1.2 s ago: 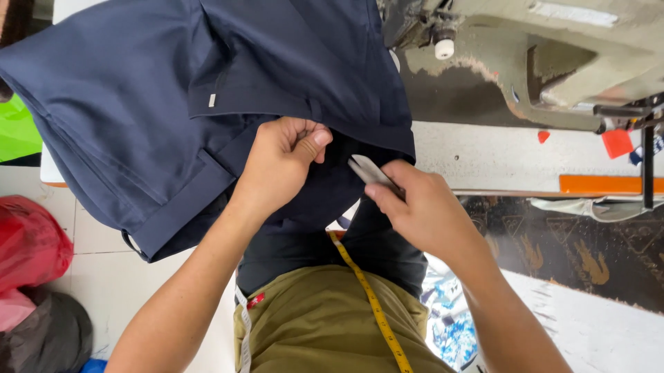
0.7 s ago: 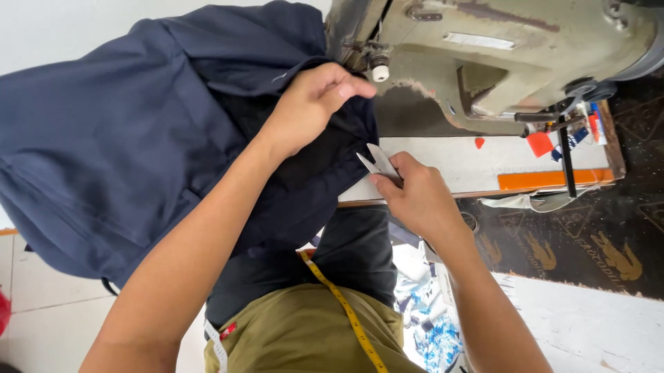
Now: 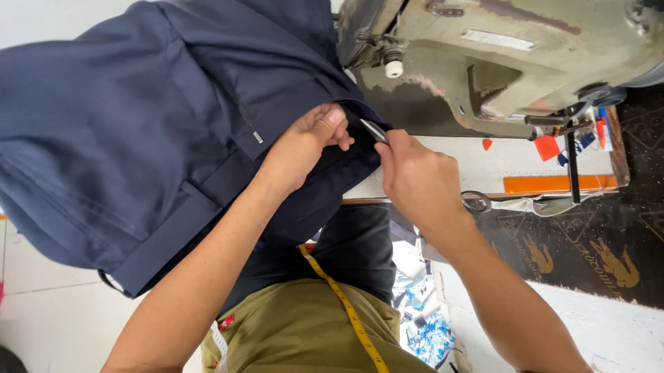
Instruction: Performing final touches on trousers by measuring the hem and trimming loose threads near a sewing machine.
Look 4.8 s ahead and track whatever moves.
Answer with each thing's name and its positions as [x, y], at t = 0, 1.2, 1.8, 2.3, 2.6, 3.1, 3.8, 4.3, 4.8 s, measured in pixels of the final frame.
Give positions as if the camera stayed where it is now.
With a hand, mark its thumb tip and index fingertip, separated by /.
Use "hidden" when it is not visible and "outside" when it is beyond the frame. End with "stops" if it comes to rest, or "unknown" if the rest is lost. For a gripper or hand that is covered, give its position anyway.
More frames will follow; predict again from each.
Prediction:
navy blue trousers: [192, 130] [186, 114] [184, 128] [182, 130] [182, 132] [181, 133] [181, 138] [183, 138] [186, 135]
silver thread snips: [379, 136] [256, 129] [266, 193] [238, 218] [213, 211] [245, 154] [283, 212] [300, 183] [300, 188]
left hand: [340, 106]/[345, 131] [142, 165]/[158, 153] [200, 201]/[186, 205] [187, 210]/[179, 214] [177, 208]/[173, 216] [233, 233]/[217, 228] [224, 227]/[229, 231] [222, 274]/[217, 284] [241, 202]/[247, 215]
right hand: [383, 150]/[395, 148] [253, 140]/[256, 150] [266, 208]/[272, 206] [233, 238]/[243, 222] [210, 225]/[225, 213] [247, 166]/[261, 190] [282, 233]/[293, 218] [294, 200]/[305, 197] [292, 201]/[302, 192]

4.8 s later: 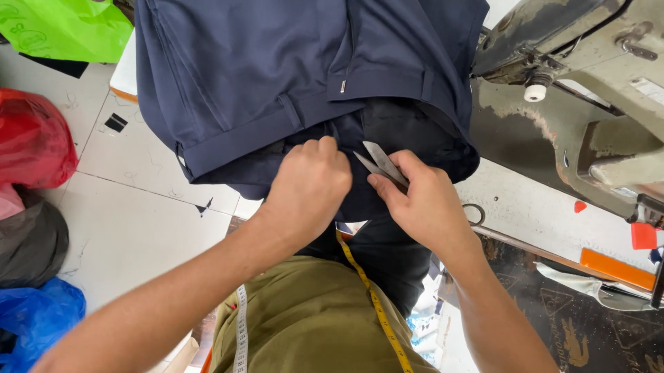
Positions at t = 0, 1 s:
left hand: [327, 160]/[328, 175] [323, 185]/[314, 192]

